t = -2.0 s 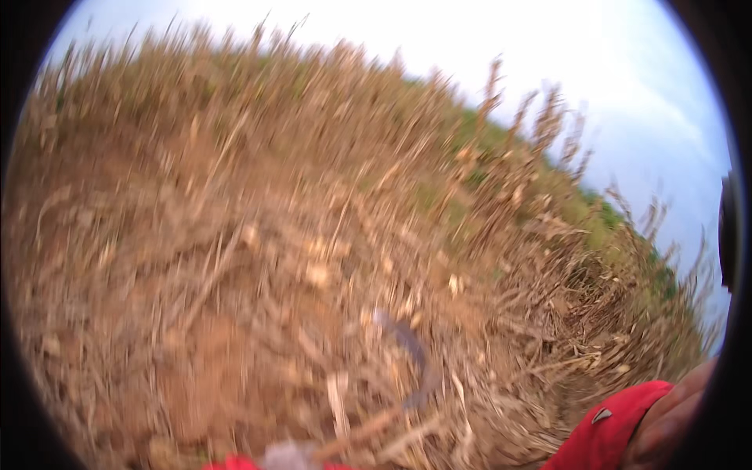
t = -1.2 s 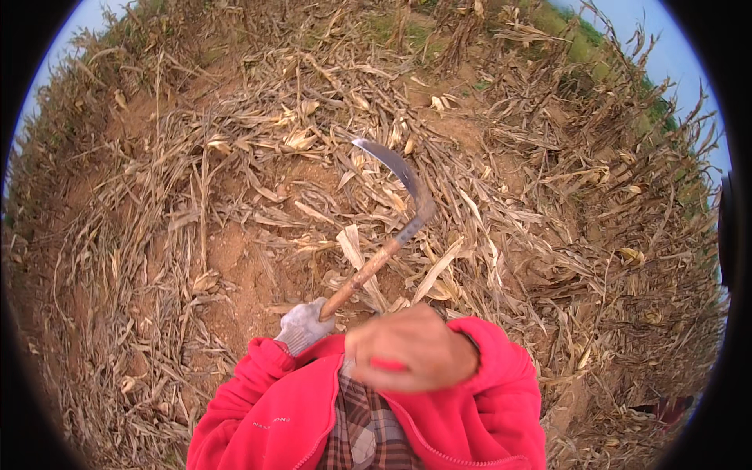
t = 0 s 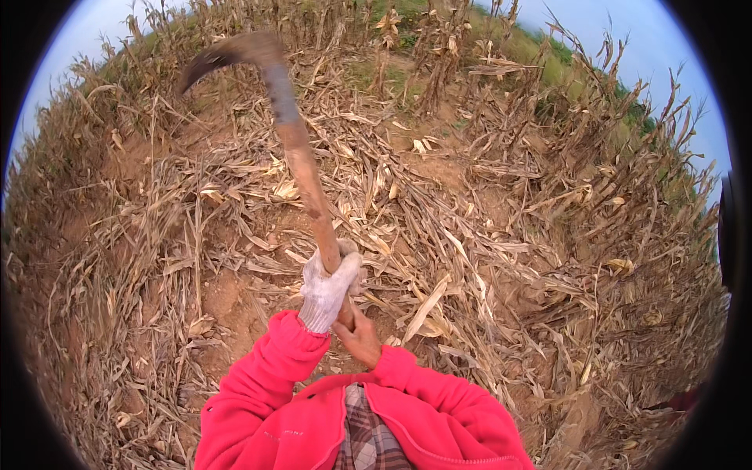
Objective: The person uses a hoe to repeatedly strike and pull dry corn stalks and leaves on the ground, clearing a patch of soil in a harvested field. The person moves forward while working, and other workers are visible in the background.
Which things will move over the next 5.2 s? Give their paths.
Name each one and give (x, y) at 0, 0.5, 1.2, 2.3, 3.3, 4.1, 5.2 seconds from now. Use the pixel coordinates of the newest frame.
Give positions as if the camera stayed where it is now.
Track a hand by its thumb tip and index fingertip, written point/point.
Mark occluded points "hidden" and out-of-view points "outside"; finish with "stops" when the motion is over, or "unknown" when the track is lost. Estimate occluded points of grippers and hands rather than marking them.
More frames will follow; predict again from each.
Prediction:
sickle with long wooden handle: (305, 176) (382, 236) (437, 325) (435, 368) (418, 367) (412, 386) (492, 359)
dry corn stalk with large brown husk: hidden hidden hidden hidden (383, 339) (383, 339) (406, 368)
yellowish corn stalk with pale husks: hidden hidden hidden (393, 308) (407, 310) (372, 325) (428, 312)
left hand: (357, 261)/(352, 254) (350, 335)/(347, 325) (316, 360)/(316, 354) (384, 342)/(379, 338) (351, 316)/(352, 313) (362, 325)/(356, 326) (389, 310)/(386, 308)
right hand: (332, 326)/(338, 310) (383, 309)/(384, 306) (424, 359)/(426, 361) (430, 418)/(434, 416) (383, 414)/(389, 417) (380, 435)/(385, 438) (445, 390)/(449, 393)

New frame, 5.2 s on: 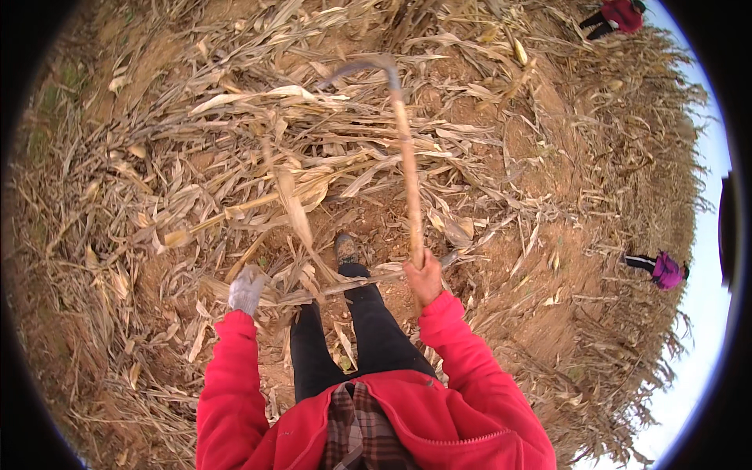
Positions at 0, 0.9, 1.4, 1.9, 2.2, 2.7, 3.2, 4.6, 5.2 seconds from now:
sickle with long wooden handle: (409, 164) (476, 296) (527, 274) (584, 228) (492, 269) (557, 232) (522, 254) (487, 345) (501, 222)
dry corn stalk with large brown husk: (347, 284) (418, 275) (466, 248) (454, 241) (452, 255) (479, 235) (484, 260) (453, 300) (437, 302)
left hand: (261, 275)/(258, 270) (371, 296)/(367, 280) (442, 287)/(432, 287) (422, 266)/(407, 243) (429, 274)/(419, 272) (445, 247)/(448, 234) (459, 279)/(455, 273) (424, 304)/(419, 297) (412, 308)/(412, 303)
right hand: (405, 262)/(413, 257) (437, 330)/(441, 330) (505, 307)/(506, 305) (557, 242)/(556, 244) (469, 289)/(469, 290) (534, 250)/(535, 251) (504, 278)/(504, 277) (464, 370)/(462, 371) (483, 271)/(487, 270)

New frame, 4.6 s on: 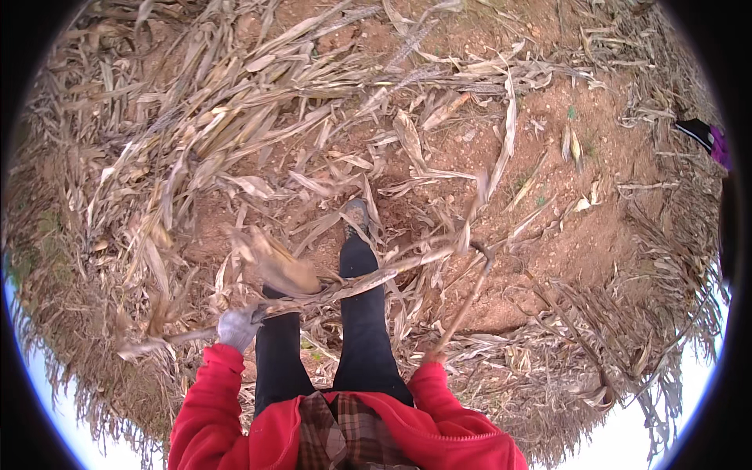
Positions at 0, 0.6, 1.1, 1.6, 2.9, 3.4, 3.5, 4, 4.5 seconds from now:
sickle with long wooden handle: (466, 305) (383, 141) (317, 278) (379, 249) (122, 278) (125, 327) (129, 333) (144, 345) (155, 360)
dry corn stalk with large brown husk: (311, 301) (261, 311) (242, 327) (265, 336) (221, 421) (317, 467) (328, 465) (346, 454) (345, 437)
left hand: (262, 318)/(255, 311) (215, 343)/(212, 338) (191, 369)/(187, 362) (215, 388)/(212, 384) outside outside outside outside outside
right hand: (428, 346)/(430, 346) (377, 232)/(389, 226) (391, 356)/(399, 343) (384, 290)/(397, 296) (162, 296)/(164, 291) (155, 326)/(152, 322) (156, 331)/(153, 327) (168, 338)/(164, 334) (176, 349)/(172, 345)

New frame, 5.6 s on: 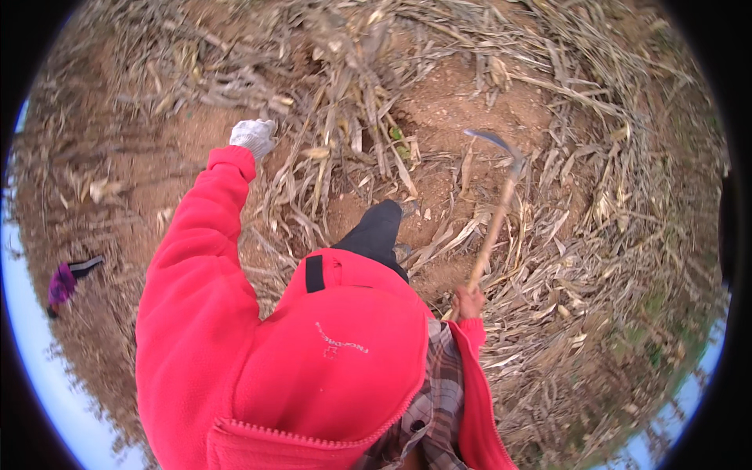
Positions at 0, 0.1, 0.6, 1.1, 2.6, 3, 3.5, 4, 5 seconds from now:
sickle with long wooden handle: (496, 226) (456, 203) (423, 156) (496, 228) (456, 279) (450, 364) (396, 347) (337, 326) (305, 292)
left hand: (269, 138)/(270, 127) (253, 175)/(253, 164) (259, 299)/(256, 296) (281, 239)/(281, 228) (387, 145)/(391, 132) (421, 214)/(427, 202) (471, 261)/(479, 260) (437, 316)/(440, 315) (393, 351)/(394, 352)
right hand: (458, 285)/(462, 285) (439, 270)/(443, 267) (421, 210)/(427, 210) (464, 273)/(470, 273) (406, 296)/(409, 301) (412, 354)/(410, 355) (369, 326)/(364, 325) (283, 304)/(282, 306) (301, 270)/(294, 269)

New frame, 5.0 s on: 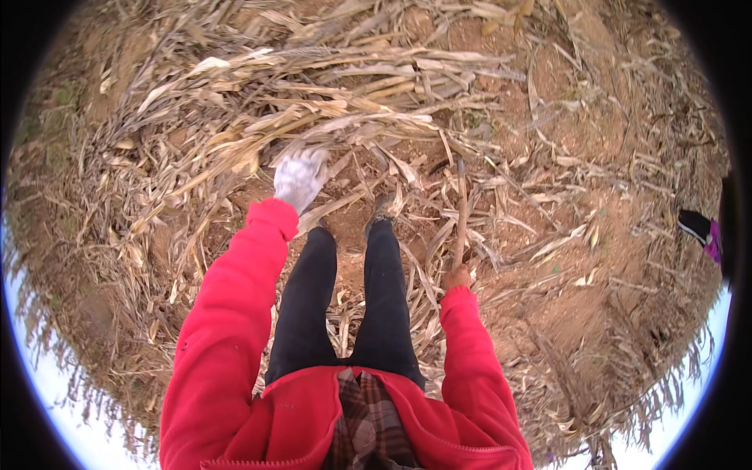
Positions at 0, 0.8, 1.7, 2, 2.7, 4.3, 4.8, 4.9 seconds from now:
sickle with long wooden handle: (462, 217) (500, 222) (481, 231) (521, 228) (617, 303) (226, 142) (235, 136) (231, 137)
thin dry corn stalk with leaves: (329, 127) (399, 155) (402, 152) (412, 147) (404, 24) (300, 418) (297, 416) (304, 424)
left hand: (325, 166)/(324, 155) (385, 145)/(377, 148) (383, 163)/(378, 159) (408, 142)/(401, 122) (436, 21)/(419, 4) (308, 417)/(310, 424) (311, 420)/(303, 425) (315, 423)/(312, 428)
right hand: (448, 272)/(457, 268) (450, 282)/(453, 285) (435, 273)/(440, 274) (467, 254)/(471, 256) (572, 299)/(574, 299) (280, 172)/(284, 166) (289, 166)/(298, 161) (285, 164)/(293, 160)

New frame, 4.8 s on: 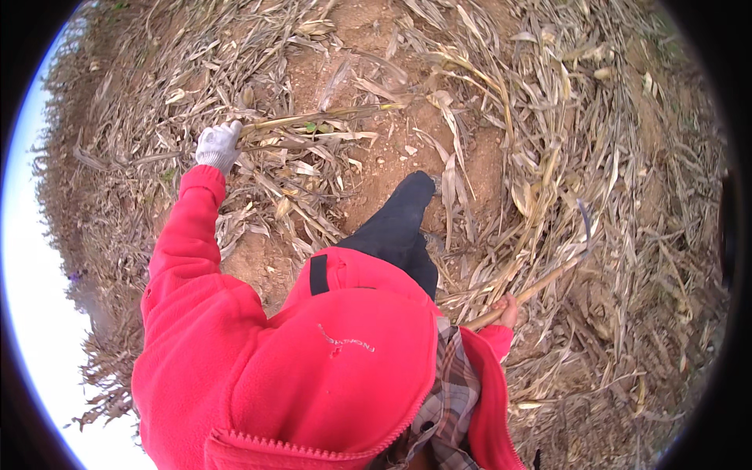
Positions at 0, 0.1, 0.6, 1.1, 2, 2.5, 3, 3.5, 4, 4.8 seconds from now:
sickle with long wooden handle: (546, 280) (548, 275) (546, 237) (540, 249) (459, 310) (454, 314) (448, 393) (444, 340) (382, 307) (405, 333)
yellowish corn stalk with pale husks: (529, 206) (529, 206) (529, 206) (529, 206) (511, 219) (483, 198) (445, 238) (437, 182) (414, 203) (508, 223)
thin dry corn stalk with leaves: (253, 127) (236, 132) (222, 187) (250, 169) hidden hidden hidden hidden hidden hidden
left hand: (242, 144)/(234, 128) (236, 150)/(224, 136) (236, 186)/(238, 182) (266, 185)/(267, 172) (512, 213)/(538, 223) (491, 220)/(497, 202) (435, 266)/(441, 257) (423, 189)/(440, 180) (397, 214)/(408, 202) (508, 212)/(531, 225)
right hand: (509, 291)/(508, 299) (511, 288)/(510, 296) (514, 259)/(516, 267) (500, 278)/(501, 281) (399, 324)/(400, 328) (396, 315)/(394, 315) (434, 364)/(433, 364) (424, 328)/(421, 327) (348, 294)/(343, 299) (378, 316)/(376, 316)

